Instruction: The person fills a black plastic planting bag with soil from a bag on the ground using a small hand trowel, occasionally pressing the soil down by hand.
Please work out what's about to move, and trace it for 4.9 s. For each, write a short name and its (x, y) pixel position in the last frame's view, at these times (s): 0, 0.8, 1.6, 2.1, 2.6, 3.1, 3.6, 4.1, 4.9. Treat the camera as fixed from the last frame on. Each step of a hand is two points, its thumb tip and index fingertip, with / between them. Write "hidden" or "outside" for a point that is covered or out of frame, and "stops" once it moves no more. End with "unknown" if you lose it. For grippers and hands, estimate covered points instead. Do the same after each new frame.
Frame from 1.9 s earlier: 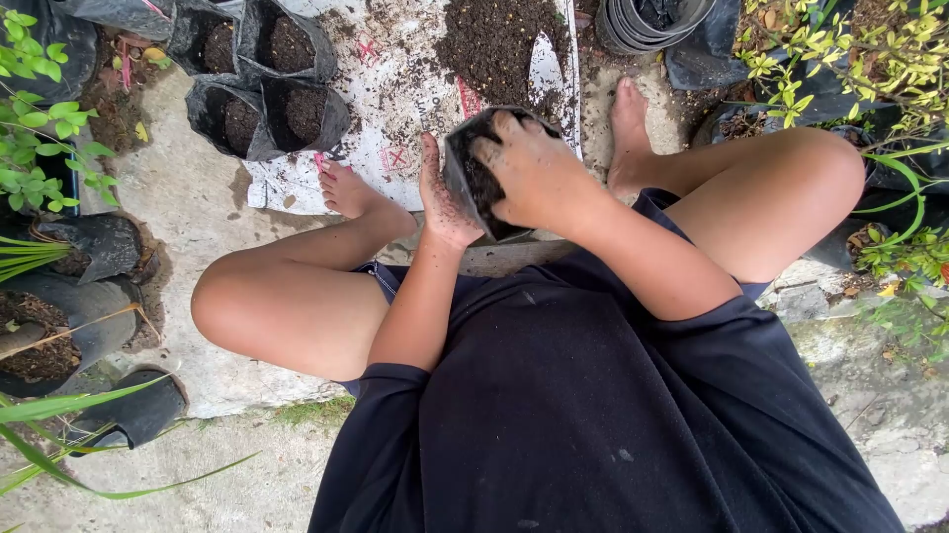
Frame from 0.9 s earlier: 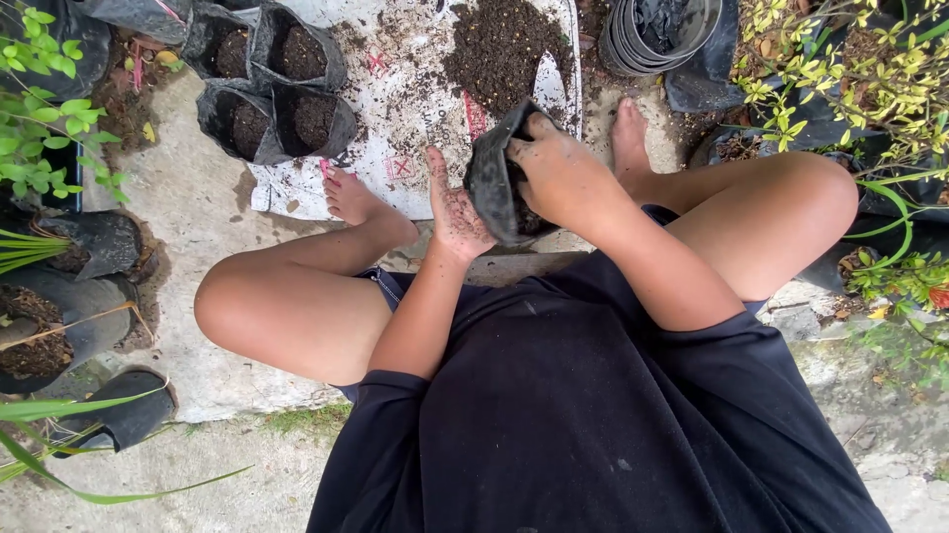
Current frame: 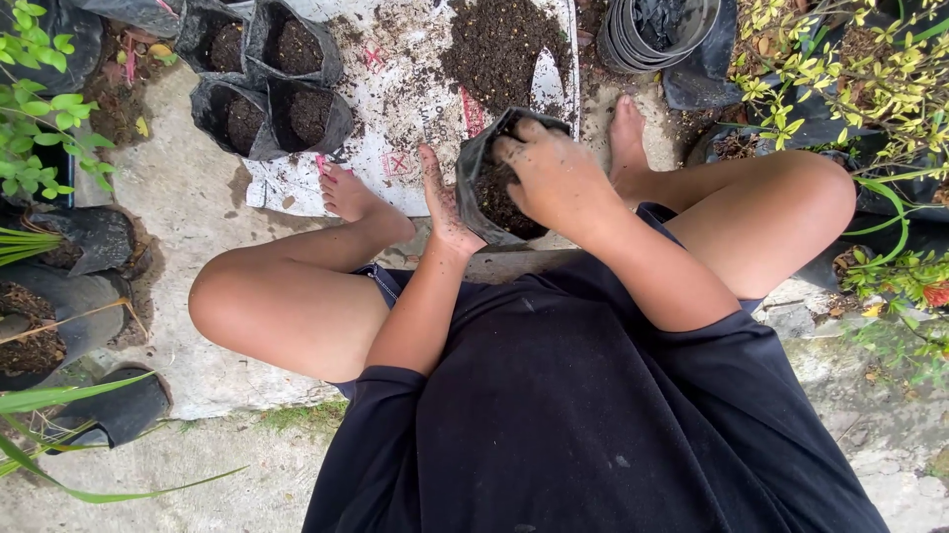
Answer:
left hand: (416, 150)/(500, 137) (444, 147)/(491, 139) (447, 152)/(488, 140) (456, 138)/(511, 115) (454, 119)/(513, 120) (437, 137)/(500, 130) (430, 135)/(497, 124) (429, 138)/(504, 126) (434, 143)/(501, 133)
right hand: (520, 179)/(503, 145) (494, 212)/(483, 165) (491, 209)/(484, 159) (479, 222)/(477, 163) (480, 222)/(474, 166) (500, 212)/(494, 169) (496, 209)/(484, 161) (493, 211)/(486, 157) (504, 188)/(508, 170)

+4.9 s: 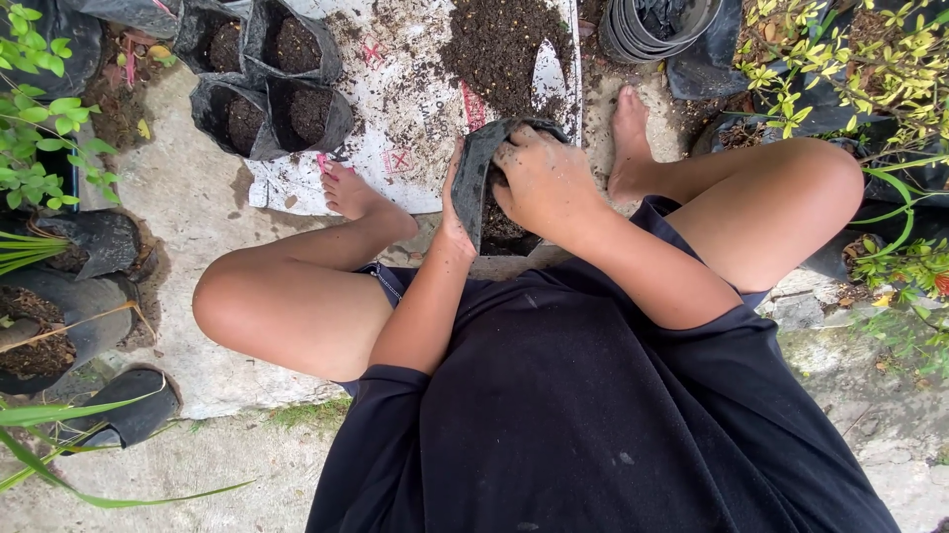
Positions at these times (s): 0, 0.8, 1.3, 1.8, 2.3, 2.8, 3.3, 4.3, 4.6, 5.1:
left hand: (430, 134)/(499, 122) (433, 133)/(500, 124) (454, 134)/(510, 131) (466, 124)/(516, 127) (483, 139)/(524, 135) (470, 140)/(520, 135) (453, 139)/(515, 132) (428, 141)/(505, 129) (426, 140)/(504, 127) (415, 141)/(495, 126)
right hand: (501, 179)/(505, 161) (505, 170)/(496, 142) (503, 175)/(501, 147) (493, 189)/(493, 159) (506, 175)/(497, 138) (496, 189)/(489, 143) (494, 197)/(494, 180) (489, 191)/(484, 168) (485, 186)/(480, 174) (484, 166)/(496, 172)

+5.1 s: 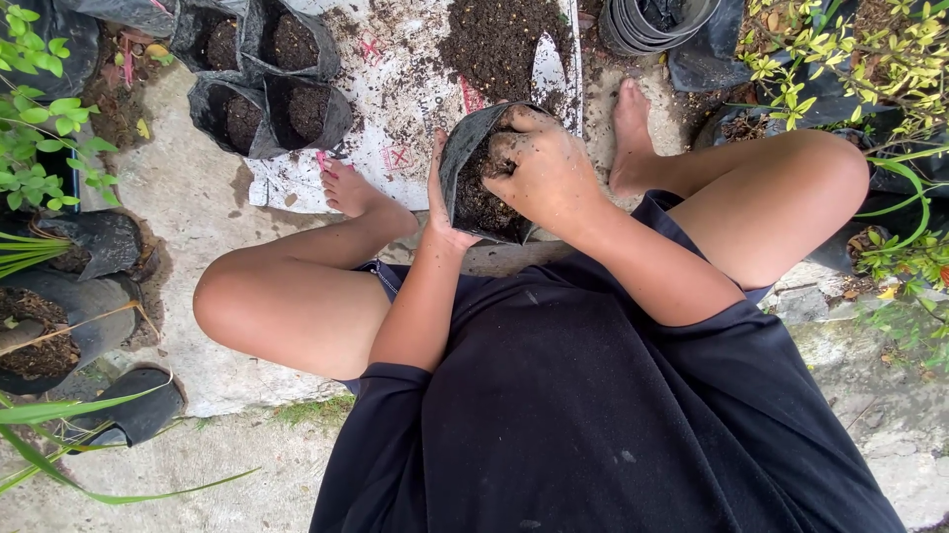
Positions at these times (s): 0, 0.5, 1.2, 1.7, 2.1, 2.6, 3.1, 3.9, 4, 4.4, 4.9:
black plastic planting bag with soil: (495, 172) (499, 177) (475, 155) (465, 146) (511, 158) (488, 160) stops
left hand: (415, 140)/(495, 124) (430, 138)/(483, 135) (426, 140)/(478, 128) (413, 133)/(463, 120) (436, 154)/(484, 140) (431, 154)/(477, 139) (427, 157)/(472, 141) stops
right hand: (484, 165)/(496, 171) (498, 199)/(479, 167) (528, 161)/(488, 125) (540, 133)/(537, 105) (545, 117)/(538, 88) (521, 181)/(527, 188) (511, 168)/(502, 138) (518, 170)/(496, 154) (516, 173)/(499, 162) (513, 171)/(501, 163) (513, 170)/(511, 173)

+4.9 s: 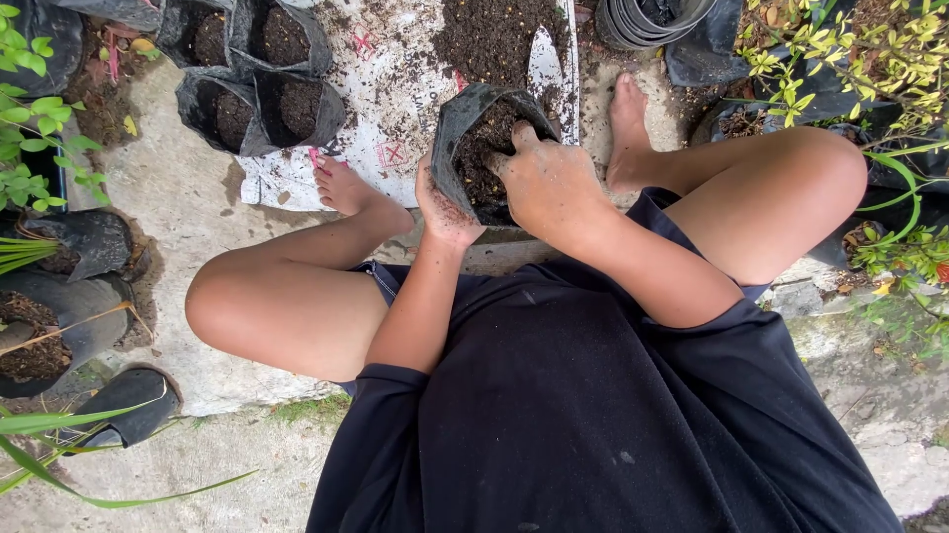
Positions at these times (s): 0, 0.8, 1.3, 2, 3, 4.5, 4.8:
black plastic planting bag with soil: (492, 152) (490, 149) (525, 142) (611, 171) (624, 181) (594, 185) (573, 187)
left hand: (426, 149)/(467, 135) (426, 139)/(468, 128) (464, 135)/(503, 122) (550, 141)/(590, 138) (572, 138)/(609, 138) (550, 162)/(573, 172) (524, 161)/(548, 167)
right hand: (512, 165)/(510, 169) (524, 173)/(521, 166) (591, 187)/(558, 133) (655, 229)/(678, 243) (684, 251)/(677, 205) (579, 261)/(577, 250) (569, 237)/(562, 239)

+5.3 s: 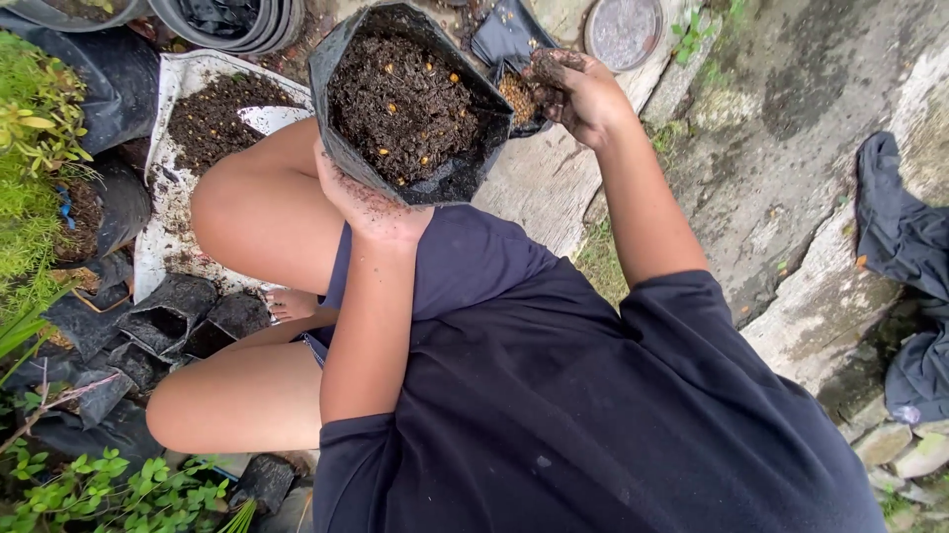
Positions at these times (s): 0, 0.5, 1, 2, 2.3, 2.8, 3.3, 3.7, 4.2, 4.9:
black plastic planting bag with soil: (409, 102) (344, 194) (294, 235) (329, 222) (340, 219) (351, 205) (328, 214) (295, 226) (323, 192) (326, 181)
small metal hand trowel: (274, 118) (274, 118) (274, 118) (274, 118) (274, 118) (274, 118) (274, 118) (274, 118) (383, 8) outside
left hand: (347, 149)/(374, 117) (282, 251)/(296, 209) (247, 290)/(249, 247) (285, 278)/(282, 238) (299, 278)/(295, 237) (309, 264)/(304, 222) (298, 262)/(294, 217) (244, 274)/(232, 232) (293, 238)/(296, 204) (292, 226)/(297, 193)
right hand: (554, 64)/(545, 58) (352, 222)/(334, 204) (250, 275)/(208, 278) (267, 271)/(218, 271) (278, 285)/(265, 283) (297, 286)/(289, 276) (316, 179)/(287, 165) (268, 187)/(245, 184) (446, 64)/(459, 39) (470, 34)/outside

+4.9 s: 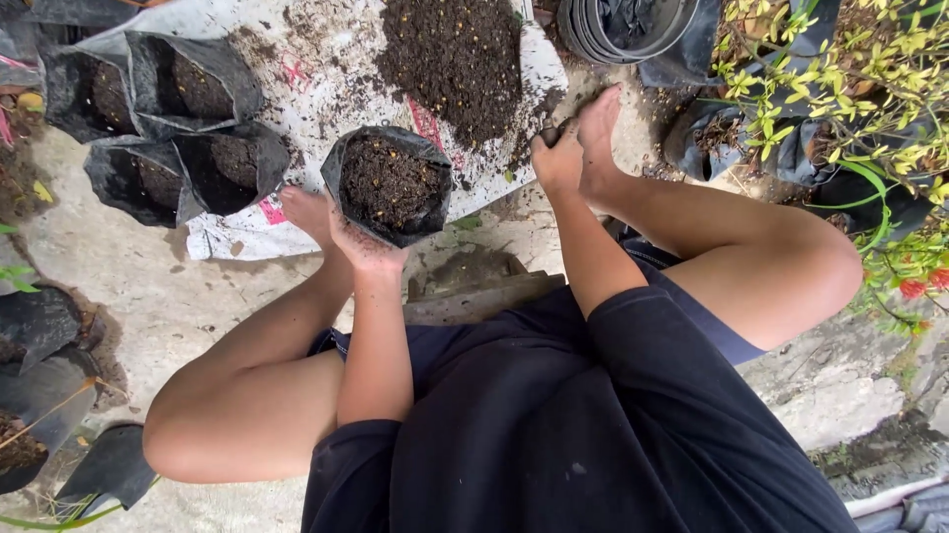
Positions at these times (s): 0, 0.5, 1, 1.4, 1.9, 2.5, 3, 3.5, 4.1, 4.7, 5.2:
black plastic planting bag with soil: (387, 184) (374, 197) (374, 189) (376, 190) (378, 160) (394, 152) (362, 169) (377, 182) (381, 168) (391, 157) (395, 166)
small metal hand trowel: (540, 81) (523, 89) (509, 91) (516, 89) (505, 97) (441, 120) (518, 106) (496, 110) (499, 106) (505, 70) (488, 62)
left hand: (317, 200)/(343, 168) (299, 203)/(323, 169) (295, 195)/(331, 164) (293, 200)/(326, 163) (313, 191)/(349, 157) (337, 173)/(365, 139) (292, 192)/(331, 149) (290, 211)/(322, 177) (318, 177)/(341, 164) (326, 170)/(372, 138) (318, 181)/(368, 142)
right hand: (545, 141)/(570, 124) (515, 143)/(521, 154) (505, 138)/(523, 121) (523, 132)/(541, 111) (565, 149)/(585, 94) (522, 195)/(539, 149) (539, 158)/(552, 139) (516, 144)/(533, 126) (549, 158)/(562, 142) (542, 138)/(567, 101) (509, 140)/(513, 113)

